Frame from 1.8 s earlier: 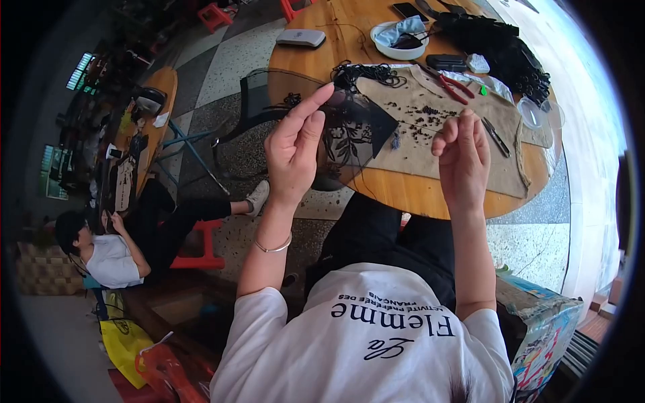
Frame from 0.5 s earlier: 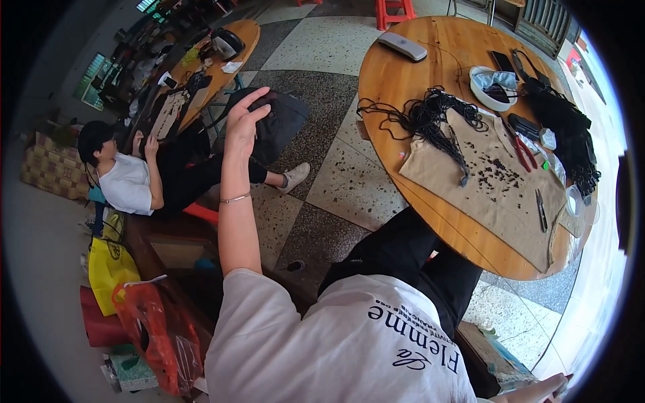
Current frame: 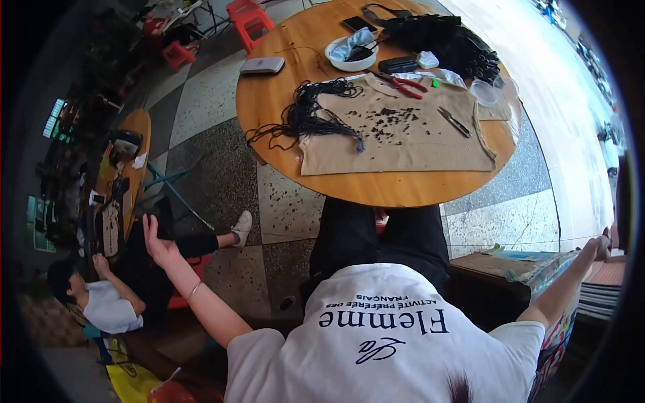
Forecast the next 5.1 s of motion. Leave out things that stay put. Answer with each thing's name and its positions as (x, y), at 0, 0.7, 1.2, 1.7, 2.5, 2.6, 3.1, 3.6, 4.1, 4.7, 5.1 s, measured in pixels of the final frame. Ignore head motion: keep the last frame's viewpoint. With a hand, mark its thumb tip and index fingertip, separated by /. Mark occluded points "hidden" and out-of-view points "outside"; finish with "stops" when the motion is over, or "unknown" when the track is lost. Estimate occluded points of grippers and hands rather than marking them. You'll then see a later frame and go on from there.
black beaded mesh fabric piece: (163, 220) (210, 181) (293, 147) (299, 145) (298, 144) (298, 145) (301, 143) (303, 140) (301, 140) (306, 149) (304, 163)
sewing needle with black thread: hidden hidden (399, 107) (388, 102) (388, 101) (389, 101) (389, 101) (387, 101) (324, 148) (337, 151) (384, 127)
left hand: (163, 229)/(156, 224) (200, 174)/(182, 169) (285, 142)/(265, 126) (292, 139)/(279, 127) (293, 138)/(281, 129) (294, 137)/(281, 129) (296, 136)/(284, 129) (304, 140)/(292, 128) (316, 143)/(296, 121) (314, 158)/(304, 124) (314, 172)/(308, 140)
right hand: (606, 227)/(607, 224) (595, 199)/(596, 194) (408, 111)/(406, 109) (393, 105)/(393, 101) (393, 102)/(394, 99) (393, 102)/(395, 100) (394, 102)/(395, 100) (394, 100)/(390, 96) (332, 147)/(332, 144) (343, 149)/(337, 154) (384, 127)/(380, 128)

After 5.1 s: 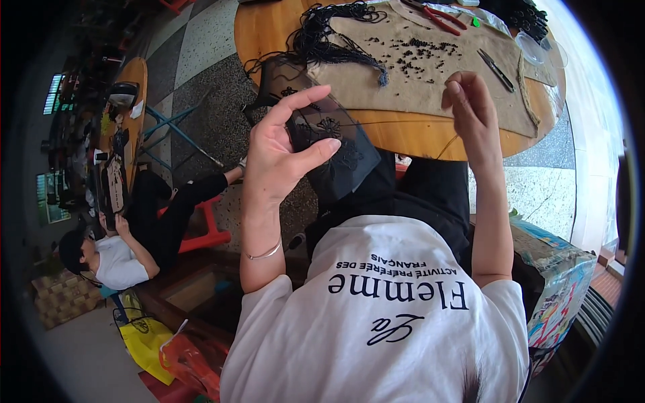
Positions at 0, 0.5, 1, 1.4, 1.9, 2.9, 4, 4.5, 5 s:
black beaded mesh fabric piece: (321, 129) (336, 123) (335, 125) (337, 122) (352, 121) (344, 127) (185, 166) (196, 145) (298, 116)
sewing needle with black thread: (448, 85) (368, 139) (365, 139) (366, 137) (374, 141) (368, 141) hidden hidden (431, 51)
left hand: (337, 143)/(328, 89) (358, 147)/(349, 86) (357, 147)/(349, 87) (358, 147)/(350, 87) (368, 152)/(366, 90) (376, 156)/(366, 94) (172, 157)/(154, 153) (184, 147)/(159, 144) (295, 118)/(263, 91)
right hand: (450, 86)/(442, 84) (386, 150)/(381, 134) (384, 151)/(378, 134) (384, 148)/(379, 132) (383, 143)/(384, 138) (388, 145)/(380, 138) unknown

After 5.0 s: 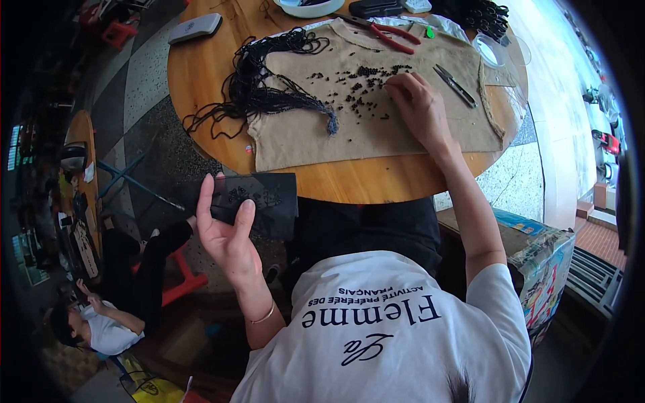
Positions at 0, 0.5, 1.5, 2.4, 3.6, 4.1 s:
black beaded mesh fabric piece: (250, 199) (258, 189) (273, 226) (283, 228) (317, 213) (211, 241)
sewing needle with black thread: (384, 84) (379, 82) (307, 228) (318, 231) hidden (543, 124)
left hand: (248, 202)/(208, 176) (260, 194)/(224, 167) (317, 238)/(250, 188) (328, 239)/(263, 187) (339, 230)/(268, 159) (151, 251)/(171, 197)
right hand: (395, 88)/(394, 82) (391, 85)/(389, 78) (331, 234)/(322, 226) (343, 239)/(332, 229) (367, 134)/(341, 127) (551, 130)/(551, 127)

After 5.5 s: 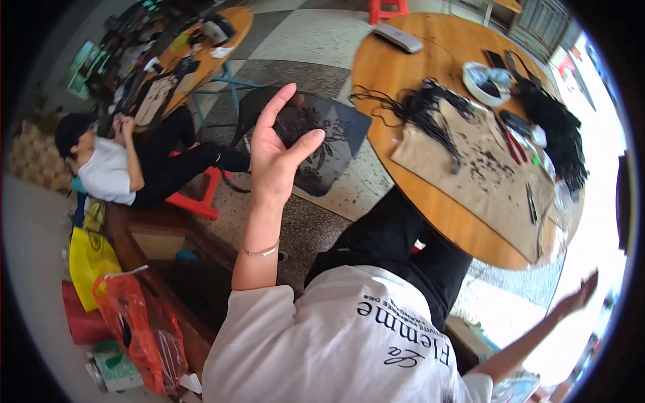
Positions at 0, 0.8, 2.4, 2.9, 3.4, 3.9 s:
black beaded mesh fabric piece: (307, 131) (428, 180) (308, 155) (274, 134) (369, 154) (388, 167)
sewing needle with black thread: hidden hidden hidden hidden (513, 186) (506, 166)
left hand: (325, 128)/(304, 85) (433, 193)/(436, 148) (313, 147)/(310, 123) (263, 123)/(255, 106) (367, 156)/(361, 122) (386, 170)/(382, 137)
right hand: (588, 292)/(594, 284) (435, 205)/(439, 181) (590, 325)/(594, 323) unknown

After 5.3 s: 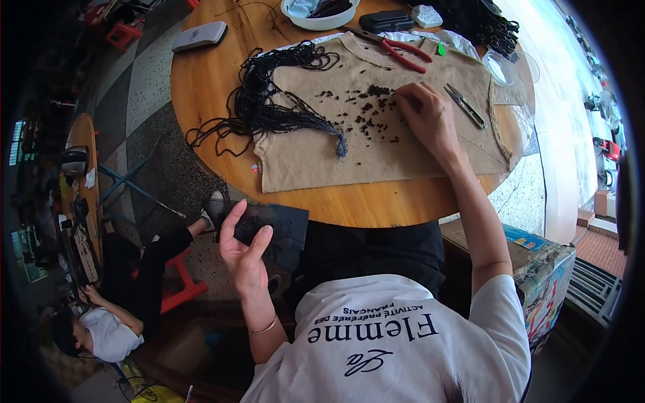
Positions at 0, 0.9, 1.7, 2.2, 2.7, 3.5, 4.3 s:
black beaded mesh fabric piece: hidden (262, 226) (307, 324) (317, 352) (337, 325) (342, 326) (326, 289)
sewing needle with black thread: (392, 94) (456, 83) (349, 316) (354, 344) (366, 320) (373, 315) (357, 318)
right hand: (402, 99)/(401, 93) (466, 88)/(462, 80) (376, 312)/(369, 323) (382, 336)/(372, 352) (384, 314)/(383, 320) (380, 314)/(380, 311) (378, 305)/(368, 318)

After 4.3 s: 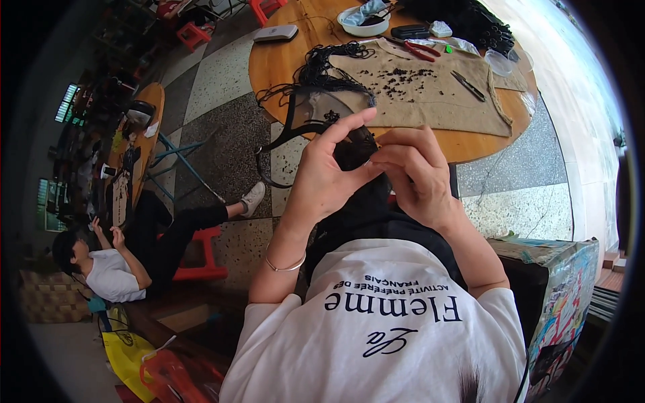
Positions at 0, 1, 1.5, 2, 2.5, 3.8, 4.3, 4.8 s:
black beaded mesh fabric piece: (348, 141) (245, 185) (215, 197) (261, 150) (299, 137) (315, 118) (301, 128) (328, 127)
sewing needle with black thread: (370, 159) hidden hidden (474, 112) (425, 92) (335, 127) (341, 134) (352, 138)
left hand: (381, 166)/(373, 110) (252, 174)/(223, 157) (198, 182)/(181, 182) (256, 149)/(231, 135) (295, 139)/(273, 120) (340, 134)/(312, 95) (343, 147)/(316, 104) (345, 145)/(331, 101)

